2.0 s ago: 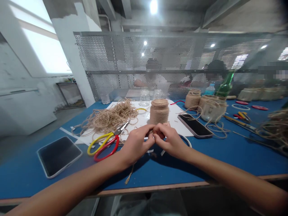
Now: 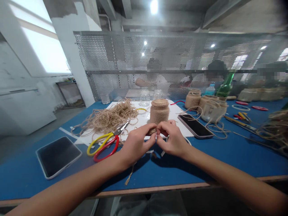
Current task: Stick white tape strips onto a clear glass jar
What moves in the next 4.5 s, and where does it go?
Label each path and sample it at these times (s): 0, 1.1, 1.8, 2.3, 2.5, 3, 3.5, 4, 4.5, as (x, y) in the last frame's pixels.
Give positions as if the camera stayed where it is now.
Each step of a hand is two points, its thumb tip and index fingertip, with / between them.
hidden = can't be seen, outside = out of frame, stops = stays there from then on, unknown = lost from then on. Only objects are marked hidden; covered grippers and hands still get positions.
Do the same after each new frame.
left hand: (154, 135)/(158, 128) (154, 137)/(158, 122) (153, 137)/(159, 124) (152, 134)/(158, 122) (151, 134)/(157, 123) (152, 132)/(156, 126) (152, 130)/(155, 125) (151, 129)/(154, 123) (153, 133)/(156, 124)
right hand: (158, 136)/(159, 136) (158, 137)/(159, 139) (156, 139)/(157, 140) (158, 136)/(158, 137) (157, 134)/(158, 134) (154, 133)/(157, 135) (154, 130)/(157, 140) (155, 129)/(155, 136) (158, 132)/(160, 136)

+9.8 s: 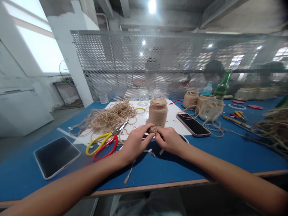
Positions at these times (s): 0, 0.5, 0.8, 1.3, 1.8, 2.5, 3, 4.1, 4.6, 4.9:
right hand: (156, 134)/(154, 136) (156, 133)/(154, 136) (156, 134)/(154, 136) (157, 134)/(155, 137) (157, 134)/(155, 137) (157, 133)/(156, 137) (157, 134)/(157, 139) (157, 133)/(162, 139) stops

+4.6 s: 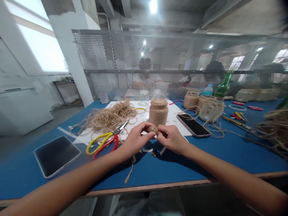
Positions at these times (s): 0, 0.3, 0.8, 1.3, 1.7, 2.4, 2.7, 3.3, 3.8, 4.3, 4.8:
left hand: (154, 133)/(155, 129) (155, 131)/(156, 128) (155, 133)/(156, 127) (153, 132)/(156, 126) (154, 132)/(155, 127) (155, 131)/(154, 127) (155, 131)/(154, 127) (153, 130)/(155, 128) (150, 129)/(153, 128) (151, 130)/(154, 128) (151, 130)/(150, 124)
right hand: (158, 134)/(162, 139) (158, 133)/(162, 139) (160, 131)/(161, 139) (158, 130)/(160, 133) (158, 128)/(160, 132) (158, 132)/(159, 134) (157, 134)/(158, 134) (157, 133)/(157, 134) (155, 135)/(156, 135) (155, 137)/(156, 134) (153, 137)/(151, 126)

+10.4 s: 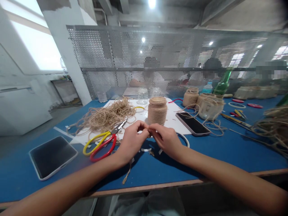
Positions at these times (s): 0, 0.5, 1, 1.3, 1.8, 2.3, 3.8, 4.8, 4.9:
right hand: (151, 131)/(148, 131) (152, 130)/(150, 130) (153, 128)/(151, 130) (153, 130)/(151, 128) (152, 128)/(153, 130) (152, 127)/(153, 128) (152, 132)/(152, 133) (154, 130)/(156, 131) (154, 130)/(156, 131)

